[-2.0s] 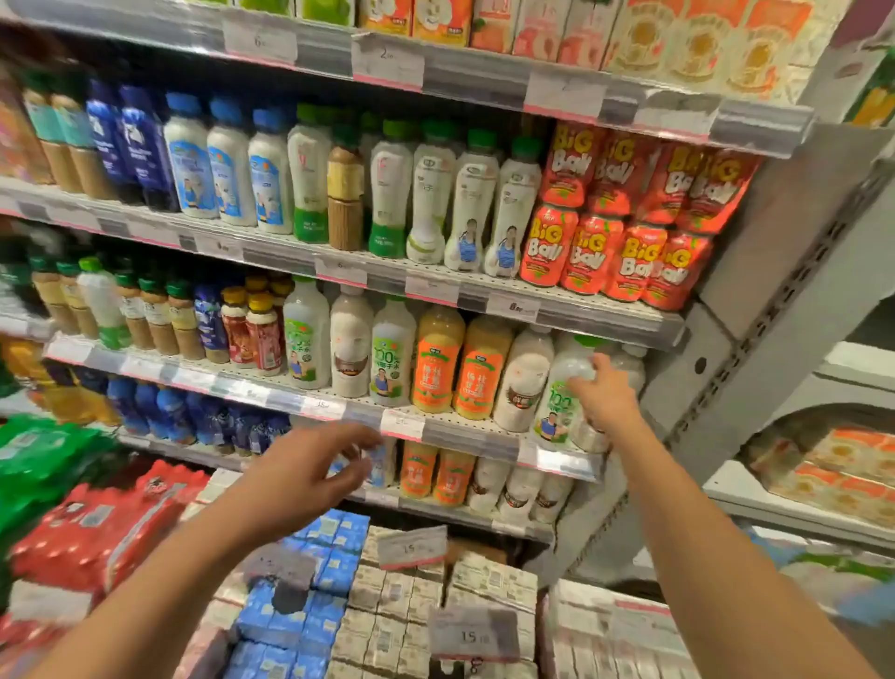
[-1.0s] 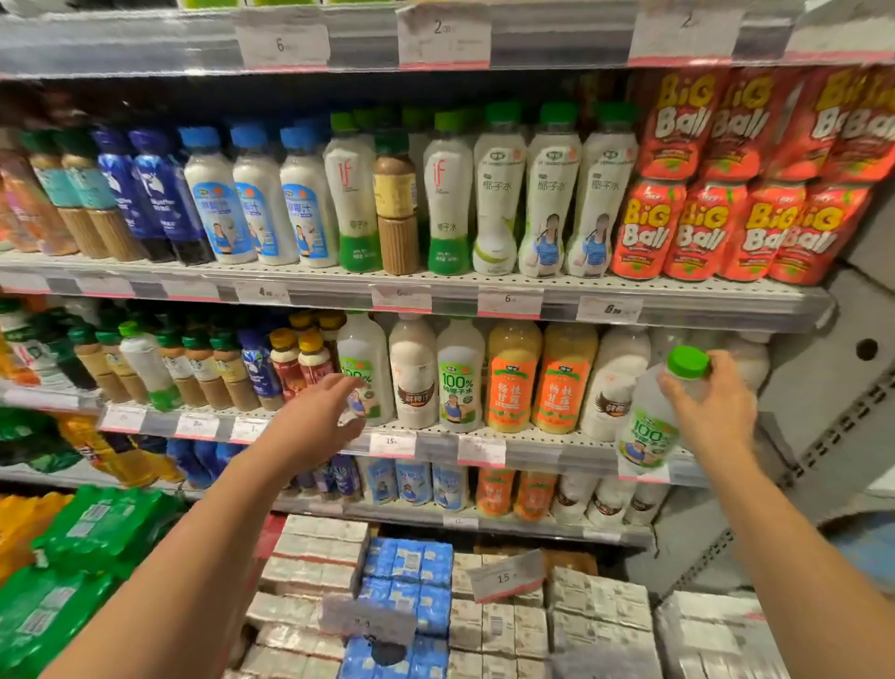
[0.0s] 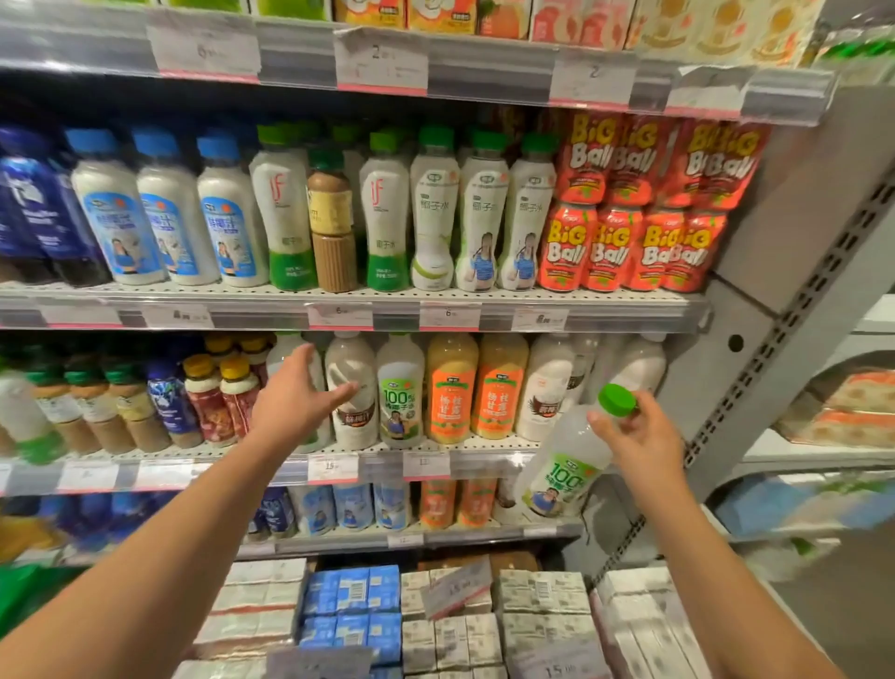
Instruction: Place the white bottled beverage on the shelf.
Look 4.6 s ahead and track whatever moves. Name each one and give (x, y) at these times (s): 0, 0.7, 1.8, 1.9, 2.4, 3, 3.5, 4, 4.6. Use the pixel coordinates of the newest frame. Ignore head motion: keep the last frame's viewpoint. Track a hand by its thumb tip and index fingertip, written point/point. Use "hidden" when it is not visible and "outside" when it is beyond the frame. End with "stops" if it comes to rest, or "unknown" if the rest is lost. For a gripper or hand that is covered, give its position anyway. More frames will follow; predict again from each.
green-capped 100% coconut water bottle: (571, 459) (517, 479) (386, 408) (373, 406) (341, 403) (337, 394) (339, 399) (342, 398) (349, 387)
white-capped coconut milk bottle: (352, 389) (354, 399) (229, 462) (213, 476) (170, 496) (175, 483) (216, 479) (245, 490) (330, 445)
left hand: (363, 385)/(316, 348) (378, 381)/(339, 372) (240, 463)/(187, 414) (221, 477)/(167, 431) (171, 499)/(113, 449) (162, 486)/(121, 432) (210, 483)/(172, 428) (252, 496)/(209, 437) (348, 446)/(317, 390)
right hand: (588, 412)/(604, 400) (541, 439)/(552, 421) (395, 365)/(406, 353) (379, 364)/(392, 350) (338, 373)/(349, 362) (328, 349)/(349, 358) (338, 348)/(354, 356) (345, 349)/(353, 356) (335, 497)/(377, 426)

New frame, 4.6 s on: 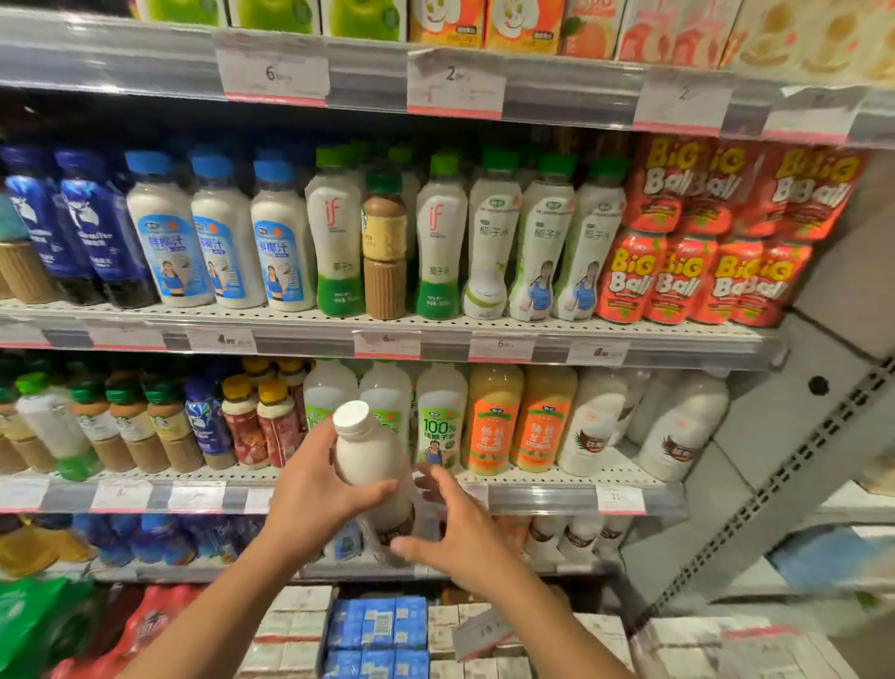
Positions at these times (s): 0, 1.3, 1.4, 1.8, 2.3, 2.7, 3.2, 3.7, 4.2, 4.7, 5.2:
white-capped coconut milk bottle: (373, 480) (622, 506) (627, 504) (634, 502) (661, 468) (679, 441) (659, 428) stops
left hand: (397, 488)/(365, 424) (391, 430)/(302, 407) (395, 428)/(305, 406) (395, 432)/(323, 410) (535, 440)/(538, 398) (601, 404)/(621, 346) (595, 405)/(606, 351) (597, 407)/(606, 352) (606, 407)/(612, 340) stops
right hand: (382, 544)/(422, 462) (581, 522)/(634, 489) (590, 523)/(641, 490) (595, 520)/(646, 489) (625, 476)/(666, 459) (638, 444)/(680, 432) (619, 432)/(664, 415) (621, 450)/(668, 446) (624, 453)/(656, 458) (622, 449)/(660, 450) (626, 475)/(643, 471)

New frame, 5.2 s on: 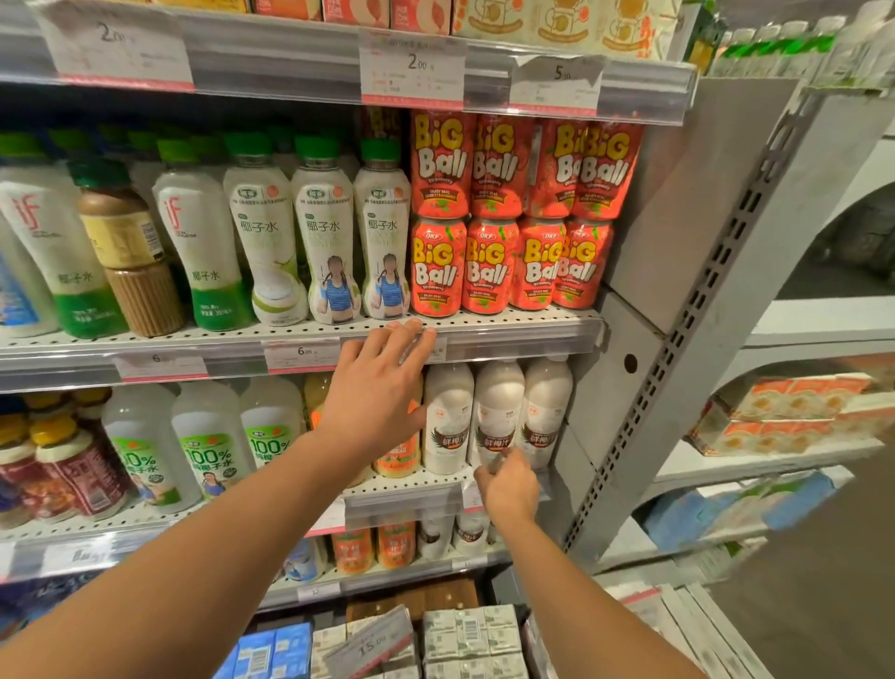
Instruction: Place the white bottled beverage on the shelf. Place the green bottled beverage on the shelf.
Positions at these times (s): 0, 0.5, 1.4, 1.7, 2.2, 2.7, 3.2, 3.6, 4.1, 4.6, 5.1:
tan Starbucks coffee bottle with yellow label: (129, 251) (129, 251) (129, 251) (129, 251) (129, 251) (124, 254) (95, 273) (9, 351) outside outside outside
left hand: (421, 414)/(422, 333) (412, 403)/(420, 350) (115, 396)/(114, 334) (3, 422)/outside outside outside outside outside outside outside outside
right hand: (481, 470)/(500, 462) (477, 514)/(481, 505) (296, 421)/(287, 408) (140, 348)/(143, 321) (34, 227)/(40, 132) (47, 201)/(90, 137) (22, 256)/(60, 203) outside outside outside outside

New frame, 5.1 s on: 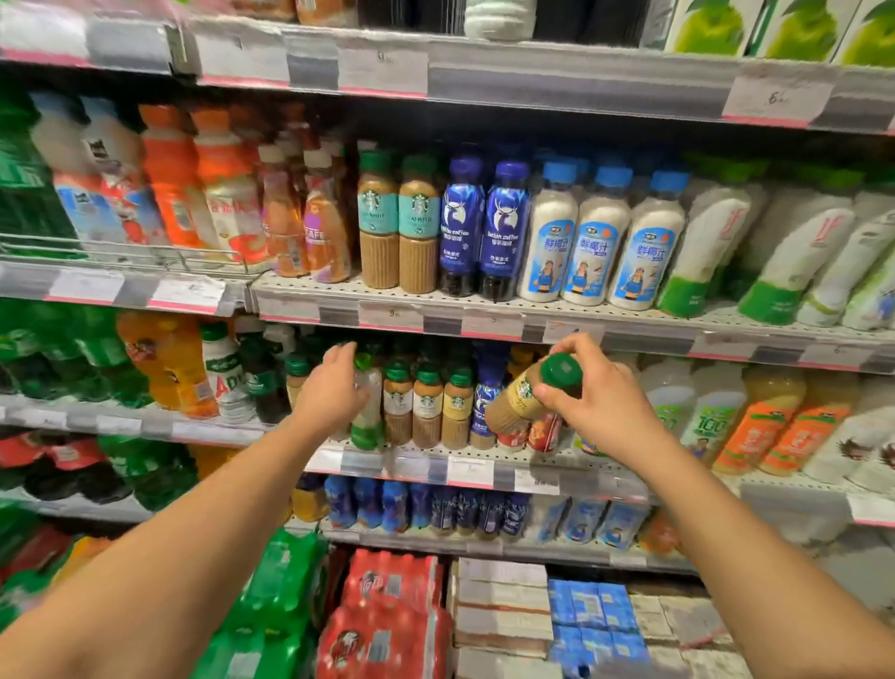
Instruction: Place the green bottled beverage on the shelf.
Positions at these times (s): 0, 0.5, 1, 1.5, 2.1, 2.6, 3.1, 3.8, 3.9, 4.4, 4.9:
tan Starbucks coffee bottle with yellow label: (529, 395) (456, 393) (383, 405) (363, 407) stops
white and green 'if' coconut water bottle: (365, 402) (366, 408) (303, 394) (244, 427) (257, 437) (282, 431) (465, 406) (753, 336) (769, 331) (796, 251) (761, 255)
left hand: (364, 390)/(349, 343) (374, 381)/(364, 359) (295, 361)/(281, 345) (233, 389)/(217, 372) (252, 398)/(238, 378) (282, 394)/(269, 374) (467, 359)/(455, 339) (657, 366)/(644, 318) (653, 369)/(641, 320) (612, 377)/(608, 334) (605, 375)/(605, 340)
right hand: (535, 388)/(554, 359) (458, 386)/(462, 361) (378, 395)/(383, 373) (357, 390)/(352, 373) (359, 382)/(361, 374) (348, 379)/(346, 351) (454, 438)/(472, 395) (735, 349)/(750, 331) (750, 342)/(763, 325) (784, 268)/(831, 231) (755, 267)/(798, 240)

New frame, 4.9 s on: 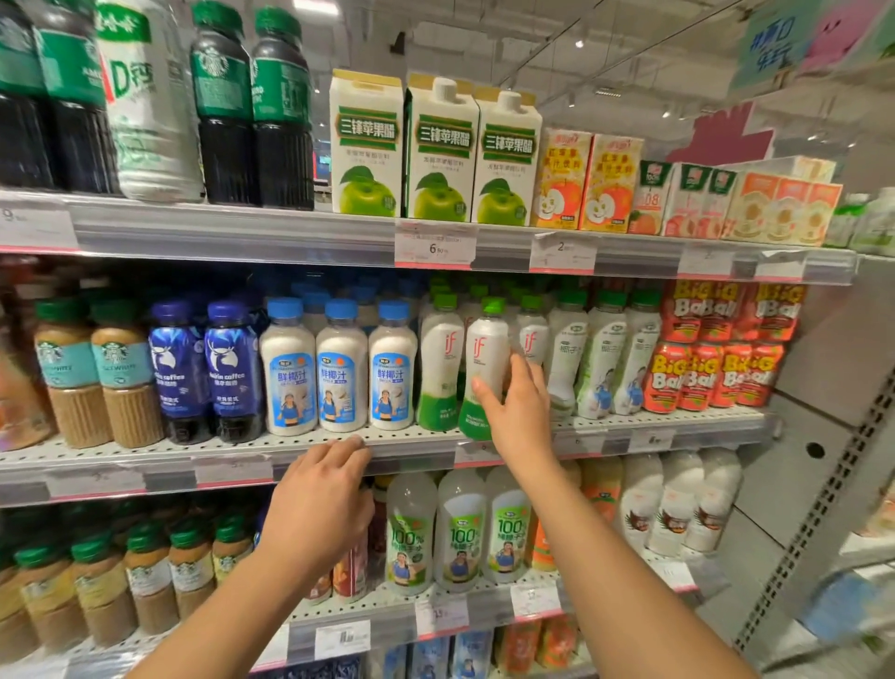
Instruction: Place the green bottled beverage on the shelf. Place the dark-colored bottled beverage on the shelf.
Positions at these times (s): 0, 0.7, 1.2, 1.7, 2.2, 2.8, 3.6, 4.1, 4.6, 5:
white AD calcium milk bottle: (145, 87) (145, 87) (145, 87) (145, 87) (145, 87) (145, 87) (145, 87) (145, 87) (172, 101) (161, 94)
left hand: (358, 509)/(361, 467) (365, 497)/(364, 467) (379, 486)/(373, 470) (399, 508)/(391, 492) outside unknown
right hand: (478, 380)/(513, 351) (471, 413)/(499, 399) (487, 420)/(503, 399) (477, 509)/(470, 483) outside unknown

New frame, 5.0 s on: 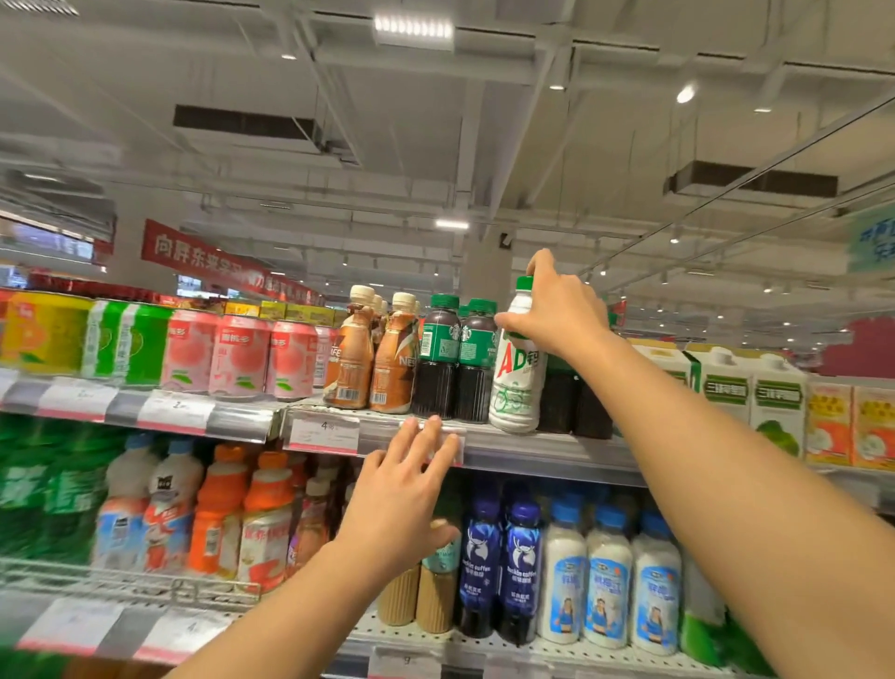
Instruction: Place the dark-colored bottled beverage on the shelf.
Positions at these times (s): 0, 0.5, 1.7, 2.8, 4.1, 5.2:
white AD calcium milk bottle: (519, 358) (538, 377) outside outside outside outside
left hand: (459, 522)/(455, 429) (469, 527)/(459, 430) outside outside outside outside
right hand: (498, 315)/(536, 276) (520, 349)/(552, 290) outside/(328, 625) outside outside outside

